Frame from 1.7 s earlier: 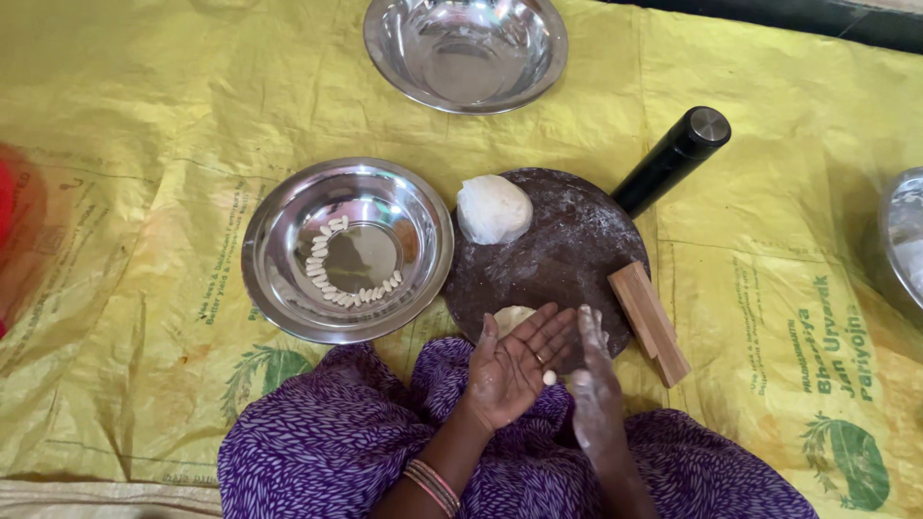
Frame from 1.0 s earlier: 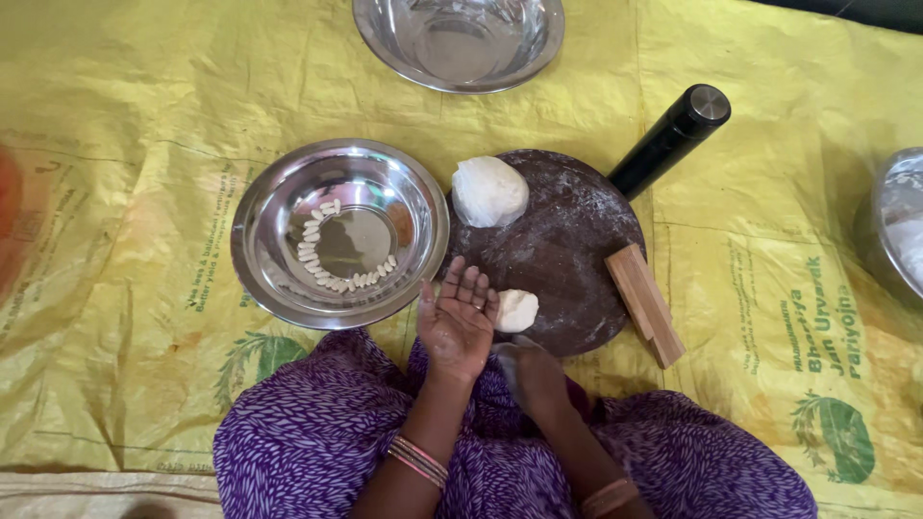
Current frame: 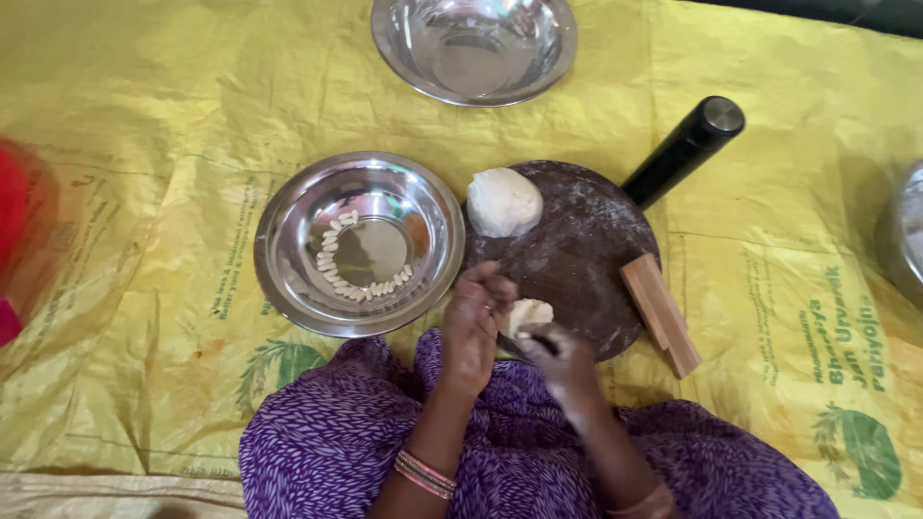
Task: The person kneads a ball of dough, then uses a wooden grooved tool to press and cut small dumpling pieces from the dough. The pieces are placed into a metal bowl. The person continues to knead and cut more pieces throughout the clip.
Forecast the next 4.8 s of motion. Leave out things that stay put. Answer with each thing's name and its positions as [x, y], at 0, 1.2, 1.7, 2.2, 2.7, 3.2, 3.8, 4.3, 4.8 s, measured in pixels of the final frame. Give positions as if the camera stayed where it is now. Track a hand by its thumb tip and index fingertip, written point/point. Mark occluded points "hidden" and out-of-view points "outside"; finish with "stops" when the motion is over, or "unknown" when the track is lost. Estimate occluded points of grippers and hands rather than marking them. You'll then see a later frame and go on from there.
tiny round dough pellet: hidden [570, 366] hidden hidden hidden [595, 347] [592, 288] [591, 253] [591, 253]
left hand: [470, 280]/[493, 271] [550, 336]/[550, 331] [494, 316]/[506, 321] [478, 310]/[534, 332] [456, 310]/[511, 317] [487, 301]/[509, 310] [458, 278]/[461, 271] [458, 277]/[464, 285] [532, 327]/[537, 316]
right hand: [523, 342]/[522, 332] [575, 362]/[567, 359] [486, 425]/[507, 353] [493, 407]/[506, 340] [533, 369]/[528, 359] [606, 347]/[589, 345] [602, 256]/[601, 252] [617, 248]/[616, 241] [546, 313]/[542, 292]

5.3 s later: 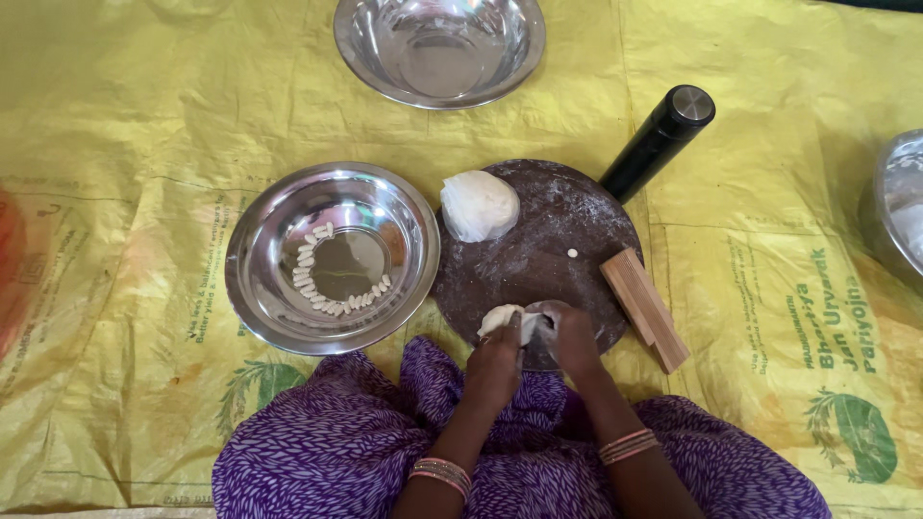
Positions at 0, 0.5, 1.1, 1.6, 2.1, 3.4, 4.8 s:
tiny dough piece: hidden hidden [559, 340] [525, 331] [527, 342] [538, 344] [546, 327]
left hand: [521, 350]/[518, 313] [511, 359]/[520, 314] [530, 339]/[531, 337] [530, 348]/[523, 319] [522, 336]/[522, 320] [533, 354]/[543, 338] [506, 337]/[506, 332]
right hand: [535, 322]/[530, 306] [537, 334]/[538, 320] [567, 340]/[563, 331] [538, 353]/[535, 331] [542, 346]/[534, 338] [548, 348]/[554, 313] [583, 325]/[568, 309]

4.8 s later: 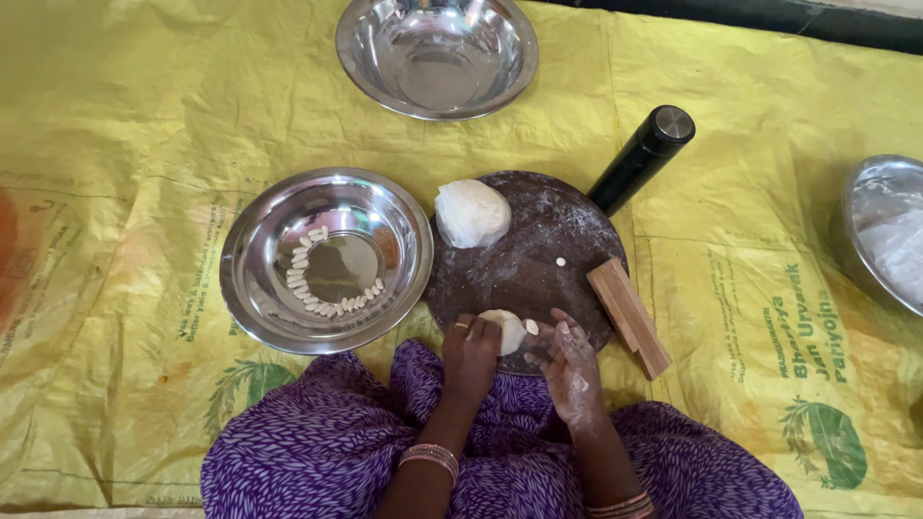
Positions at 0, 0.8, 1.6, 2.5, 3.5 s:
left hand: [493, 337]/[493, 332] [492, 354]/[529, 348] [413, 320]/[465, 291] [419, 318]/[450, 306] [530, 363]/[534, 351]
right hand: [567, 325]/[554, 311] [495, 375]/[514, 331] [491, 371]/[481, 358] [548, 296]/[546, 290] [544, 354]/[535, 334]

